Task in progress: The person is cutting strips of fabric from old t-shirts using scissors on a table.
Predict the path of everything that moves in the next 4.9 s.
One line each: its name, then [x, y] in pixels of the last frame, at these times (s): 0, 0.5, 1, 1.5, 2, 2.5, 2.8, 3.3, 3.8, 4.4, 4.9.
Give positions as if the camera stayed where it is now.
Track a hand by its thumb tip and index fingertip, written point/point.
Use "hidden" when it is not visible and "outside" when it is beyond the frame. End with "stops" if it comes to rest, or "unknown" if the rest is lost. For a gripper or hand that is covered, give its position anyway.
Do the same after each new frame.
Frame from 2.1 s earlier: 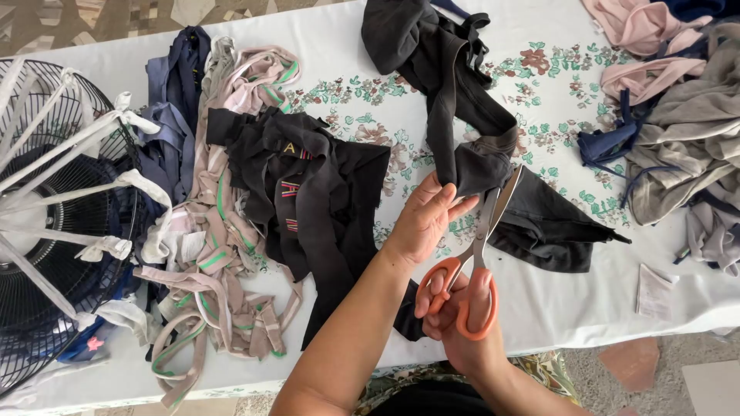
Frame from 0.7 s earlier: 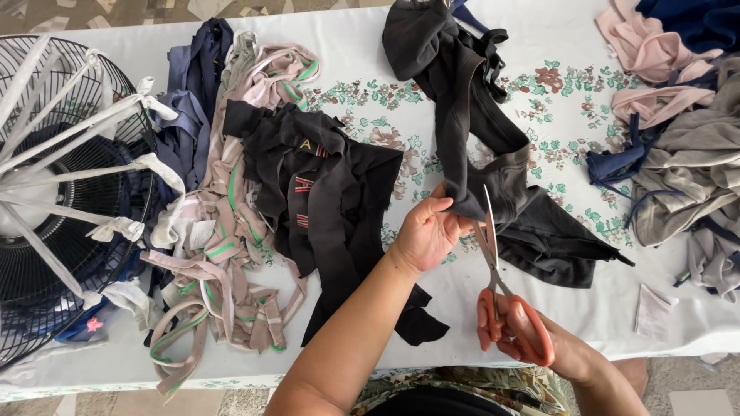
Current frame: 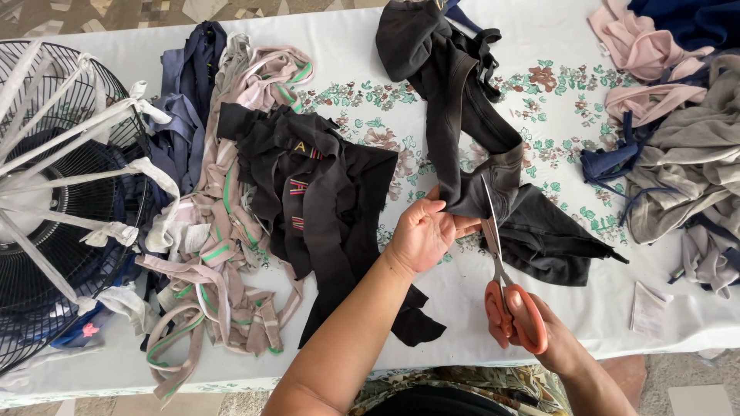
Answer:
orange-handled scissors: [499, 268] [498, 276] [502, 281] [503, 279] [509, 258] [510, 262] [512, 259] [512, 261] [501, 272] [499, 270] [516, 267]
black fabric strip: hidden hidden [453, 186] [462, 200] [471, 215] [469, 216] [473, 225] [467, 197] [455, 209] stops
left hand: [442, 201]/[467, 178] [442, 183]/[477, 192] [455, 195]/[486, 204] [460, 209]/[479, 218] [466, 226]/[488, 234] [464, 233]/[477, 240] [467, 245]/[499, 245] [471, 224]/[473, 215] [451, 197]/[459, 191] [446, 191]/[462, 181] [443, 192]/[464, 181]
right hand: [510, 290]/[498, 322] [507, 295]/[493, 326] [514, 303]/[505, 337] [526, 302]/[505, 341] [527, 279]/[515, 311] [523, 283]/[514, 316] [533, 288]/[517, 317] [529, 284]/[515, 315] [509, 292]/[503, 321] [510, 293]/[498, 320] [531, 290]/[528, 319]

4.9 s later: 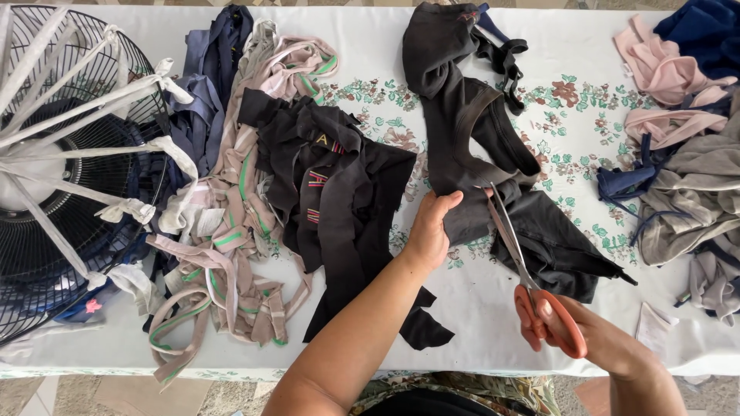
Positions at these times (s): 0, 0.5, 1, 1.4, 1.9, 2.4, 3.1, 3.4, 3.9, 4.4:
orange-handled scissors: [524, 275] [523, 261] [518, 251] [518, 254] [517, 259] [508, 266] [500, 256] [502, 247] [504, 253] [507, 238]
black fabric strip: [467, 216] [476, 228] [478, 233] [479, 235] [474, 229] [472, 229] [475, 232] [476, 237] [474, 231] [477, 240]
left hand: [458, 195]/[479, 186] [469, 219]/[502, 209] [470, 225]/[507, 218] [472, 231]/[509, 227] [464, 195]/[459, 171] [478, 196]/[488, 187] [477, 209]/[495, 197] [480, 224]/[501, 214] [476, 198]/[488, 188] [483, 217]/[502, 212]
right hand: [538, 299]/[531, 328] [540, 280]/[531, 311] [533, 270]/[529, 302] [532, 277]/[525, 304] [530, 277]/[531, 312] [523, 290]/[511, 314] [515, 272]/[499, 303] [518, 261]/[495, 294] [516, 269]/[503, 301] [519, 251]/[509, 285]

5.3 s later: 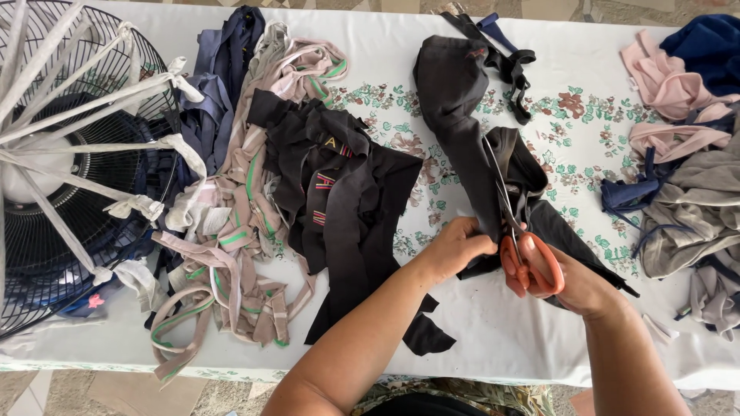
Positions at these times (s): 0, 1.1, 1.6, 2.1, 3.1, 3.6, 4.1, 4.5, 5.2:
orange-handled scissors: [512, 225] [503, 259] [500, 250] [503, 249] [536, 257] [536, 258] [533, 251] [535, 253] [515, 262]
black t-shirt piece: [506, 171] [503, 183] [503, 183] [505, 188] [515, 201] stops
black fabric strip: [486, 245] [465, 230] [467, 233] [459, 220] [465, 236] [463, 225] stops
left hand: [491, 245]/[509, 241] [469, 193]/[473, 195] [474, 200]/[477, 205] [456, 201]/[459, 181] [451, 244]/[498, 234] [471, 222]/[480, 213] [463, 213]/[461, 218] [459, 214]/[458, 218] [478, 210]/[481, 202]
right hand: [527, 233]/[510, 267] [517, 275]/[507, 306] [512, 266]/[502, 297] [519, 272]/[504, 300] [561, 290]/[529, 294] [553, 294]/[526, 289] [548, 285]/[536, 300] [549, 282]/[541, 301] [536, 292]/[514, 307]

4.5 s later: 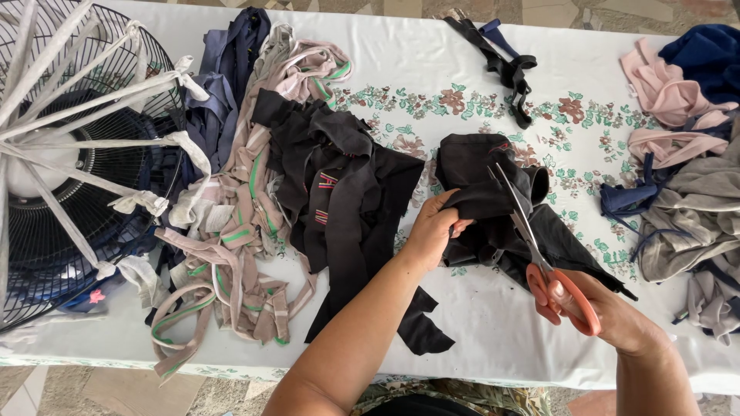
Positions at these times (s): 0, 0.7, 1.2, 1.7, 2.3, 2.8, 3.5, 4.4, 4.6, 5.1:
orange-handled scissors: [536, 255] [517, 265] [518, 264] [514, 272] [518, 266] [511, 268] [509, 259] [546, 179] [558, 176] [576, 171]
black t-shirt piece: [515, 202] [519, 205] [519, 205] [520, 205] [520, 205] [521, 205] [521, 208] [517, 162] stops
black fabric strip: [466, 225] [466, 231] [466, 231] [469, 237] [470, 236] [471, 242] [470, 245] [460, 226] [462, 224] [385, 226]
left hand: [461, 216]/[461, 219] [481, 212]/[484, 204] [481, 209]/[490, 200] [484, 214]/[491, 209] [488, 211]/[494, 210] [490, 222]/[497, 219] [491, 226]/[496, 228] [461, 191]/[455, 207] [459, 190]/[450, 192] [355, 89]/[356, 84]
right hand: [551, 285]/[542, 304] [538, 294]/[514, 309] [529, 290]/[519, 307] [525, 304]/[507, 309] [522, 289]/[514, 306] [515, 288]/[499, 302] [525, 289]/[511, 310] [526, 186]/[536, 200] [534, 181]/[542, 194] [550, 175]/[544, 186]

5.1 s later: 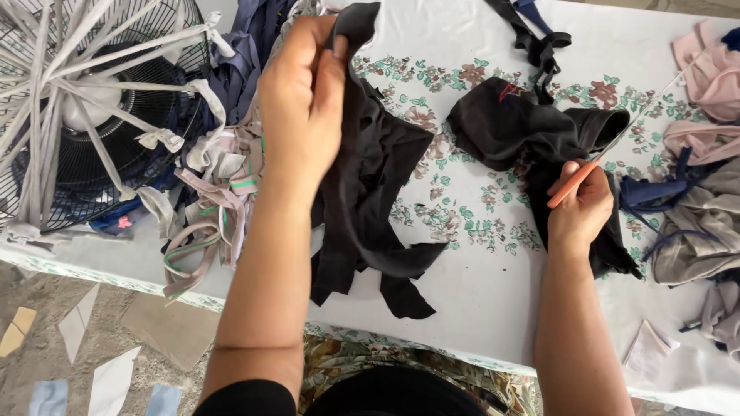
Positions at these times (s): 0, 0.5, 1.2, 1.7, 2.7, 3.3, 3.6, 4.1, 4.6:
orange-handled scissors: [601, 156] [689, 199] [679, 187] [678, 189] [676, 188] [669, 183] [661, 182] [628, 179] [578, 171]
black t-shirt piece: [543, 144] [554, 160] [509, 115] [530, 138] [471, 118] [466, 131] [457, 120] [509, 135] [536, 168]
black fabric strip: [353, 173] [342, 152] stops
left hand: [335, 42]/[339, 39] [525, 167]/[535, 101] [354, 18]/[347, 1] [466, 100]/[490, 65] [419, 73]/[423, 56] [475, 130]/[472, 110] [458, 69]/[432, 38] [505, 149]/[494, 104] [520, 176]/[508, 171]
right hand: [571, 159]/[565, 171] [664, 187]/[656, 184] [650, 183]/[636, 178] [648, 186]/[631, 185] [642, 182]/[631, 178] [633, 176]/[626, 177] [634, 173]/[626, 173] [568, 184]/[607, 147] [522, 178]/[547, 163]

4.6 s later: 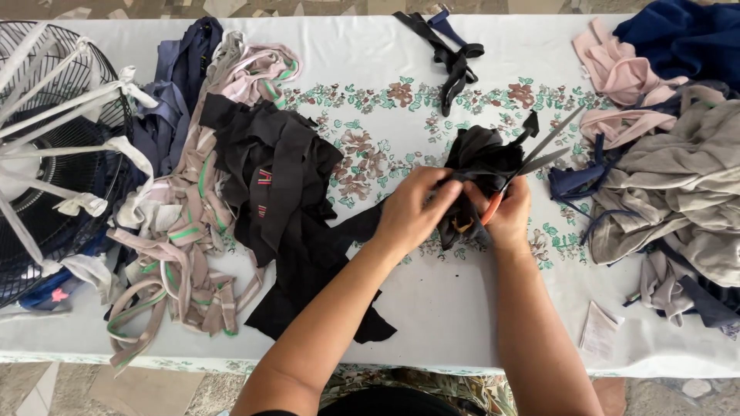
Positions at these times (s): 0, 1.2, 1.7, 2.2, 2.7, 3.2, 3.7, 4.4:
orange-handled scissors: [516, 172] outside [713, 127] [671, 163] [626, 202] [622, 204] [615, 203] [609, 201]
black t-shirt piece: [480, 173] [623, 84] stops
pile of black fabric strips: [283, 191] [283, 191] [283, 191] [283, 191] [264, 174] [242, 187] stops
gray t-shirt: [671, 191] [671, 191] [575, 194] [496, 197] [429, 200] [444, 193] [440, 203] [438, 224]
left hand: [459, 187]/[451, 182] [401, 182]/[397, 189] [405, 179]/[401, 184] [419, 255]/[422, 230] [273, 235]/[296, 214] [366, 219]/[354, 201] [359, 153]/[370, 151] [425, 239]/[375, 166]
right hand: [467, 185]/[488, 168] [693, 103]/outside unknown

